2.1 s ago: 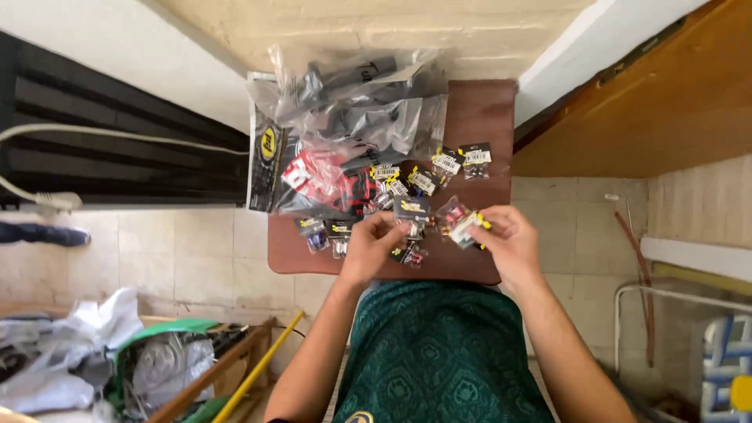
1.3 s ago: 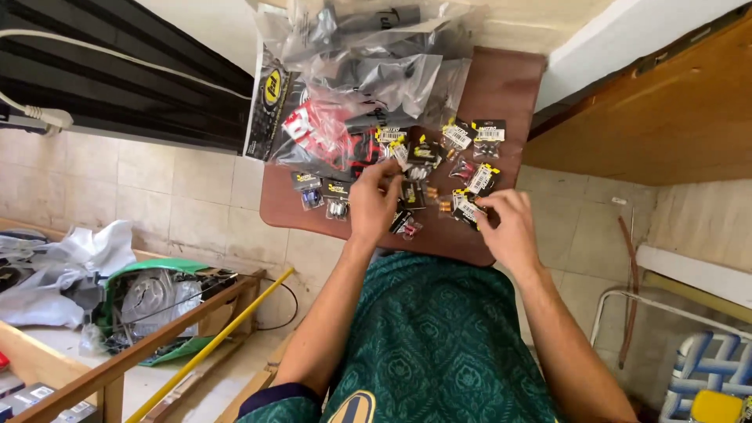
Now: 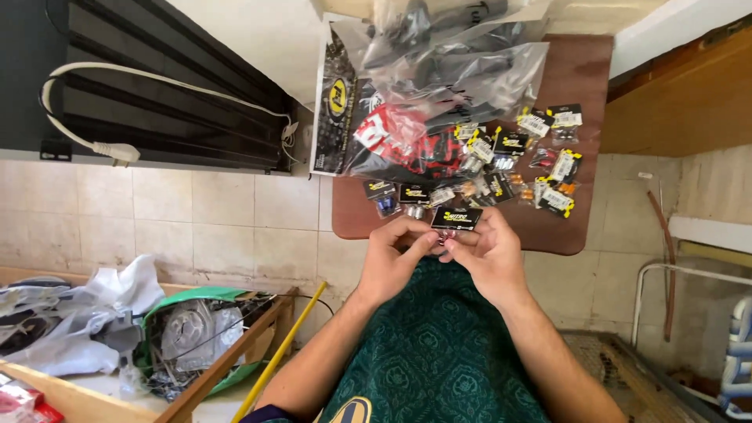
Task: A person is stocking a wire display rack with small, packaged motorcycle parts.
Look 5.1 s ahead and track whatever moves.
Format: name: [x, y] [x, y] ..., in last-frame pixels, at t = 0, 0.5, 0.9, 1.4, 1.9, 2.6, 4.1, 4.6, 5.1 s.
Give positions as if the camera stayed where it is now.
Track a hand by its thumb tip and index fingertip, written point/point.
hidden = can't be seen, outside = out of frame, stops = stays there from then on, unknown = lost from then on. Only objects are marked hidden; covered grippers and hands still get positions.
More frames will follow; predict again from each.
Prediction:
Nitro packet of pinkish-red valve caps: [454, 227] [433, 231] [415, 238] [449, 280] outside outside outside outside outside
left hand: [439, 236]/[439, 231] [428, 247]/[421, 234] [410, 241]/[414, 246] [443, 284]/[448, 285] [463, 412]/[453, 410] outside outside outside outside
right hand: [446, 244]/[459, 218] [432, 243]/[453, 215] [426, 257]/[428, 235] [466, 284]/[457, 270] [458, 380]/[457, 373] outside outside outside outside

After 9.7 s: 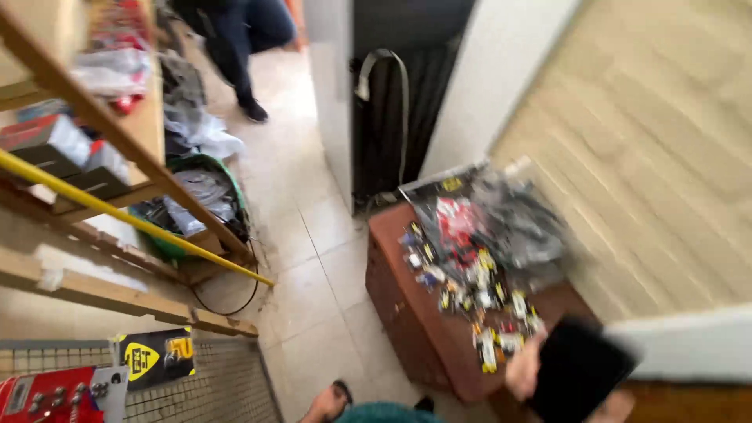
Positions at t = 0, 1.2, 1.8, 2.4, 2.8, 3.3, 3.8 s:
black smartphone: [578, 370] [596, 313] [596, 316] stops
right hand: [643, 390]/[563, 317] [623, 309]/[561, 284] [622, 313]/[565, 287] [622, 317]/[565, 291] [623, 317]/[567, 291] [618, 316]/[564, 290] [610, 318]/[564, 289]

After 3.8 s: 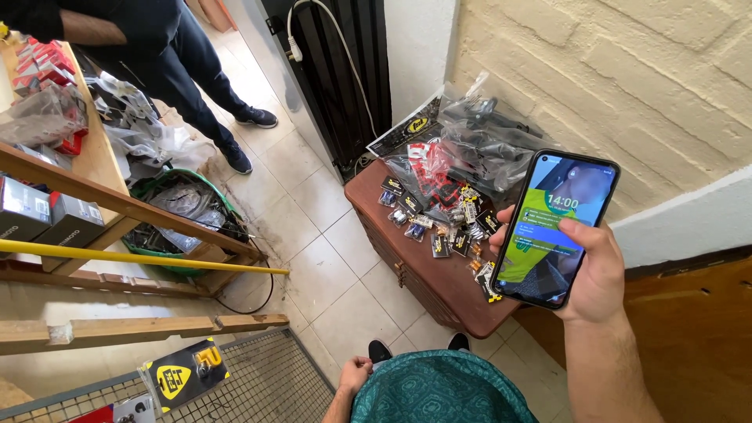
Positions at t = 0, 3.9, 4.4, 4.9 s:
left hand: [371, 362]/[373, 361] [384, 356]/[384, 357] stops

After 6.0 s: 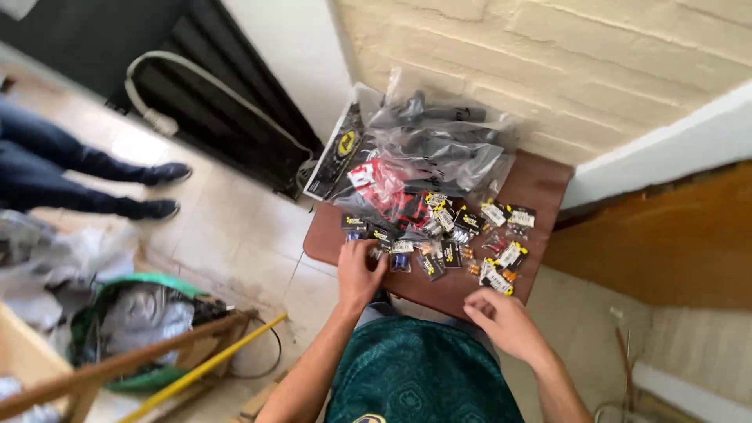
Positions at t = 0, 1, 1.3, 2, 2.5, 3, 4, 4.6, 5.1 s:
Nitro packet of gold valve caps: [493, 278] [493, 278] [493, 278] [493, 278] [493, 278] [493, 278] [481, 276] [488, 290] [480, 329]
black-topped packet of chrome valve caps: hidden [471, 248] [444, 279] [413, 283] [412, 294] [422, 316] [415, 260] stops
left hand: [385, 257]/[377, 244] [419, 273]/[422, 254] [420, 265]/[424, 266] [399, 287]/[405, 269] [404, 278]/[409, 272] [421, 320]/[426, 307] [422, 281]/[415, 265] [490, 292]/[479, 273] [498, 321]/[495, 309]
right hand: [470, 309]/[466, 307] [472, 260]/[478, 261] [420, 282]/[435, 276] [413, 286]/[416, 274] [426, 288]/[424, 282] [428, 321]/[428, 311] [479, 285]/[485, 268] [496, 289]/[503, 280] [496, 326]/[492, 317]

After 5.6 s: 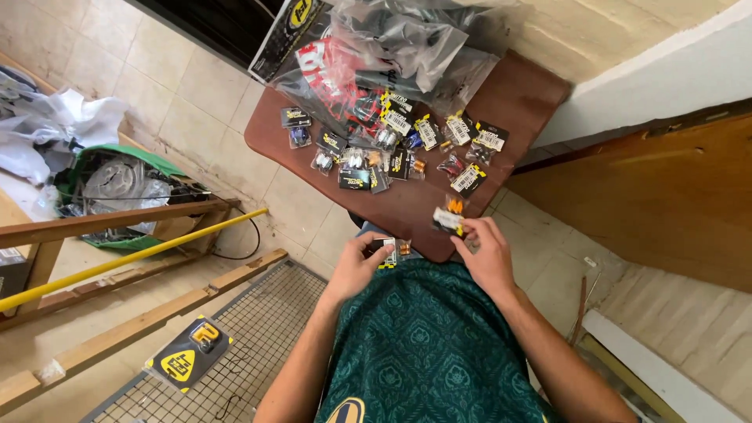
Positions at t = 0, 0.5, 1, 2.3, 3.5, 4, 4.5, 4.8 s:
Nitro packet of gold valve caps: [391, 251] [373, 260] [226, 323] outside outside outside outside outside
Nitro packet of orange valve caps: [450, 216] [427, 196] hidden hidden hidden hidden hidden hidden
left hand: [392, 249]/[394, 243] [377, 254]/[378, 244] [211, 332]/[202, 322] outside outside outside outside outside
right hand: [452, 240]/[461, 223] [385, 256]/[385, 242] [266, 308]/[261, 297] outside outside outside outside outside

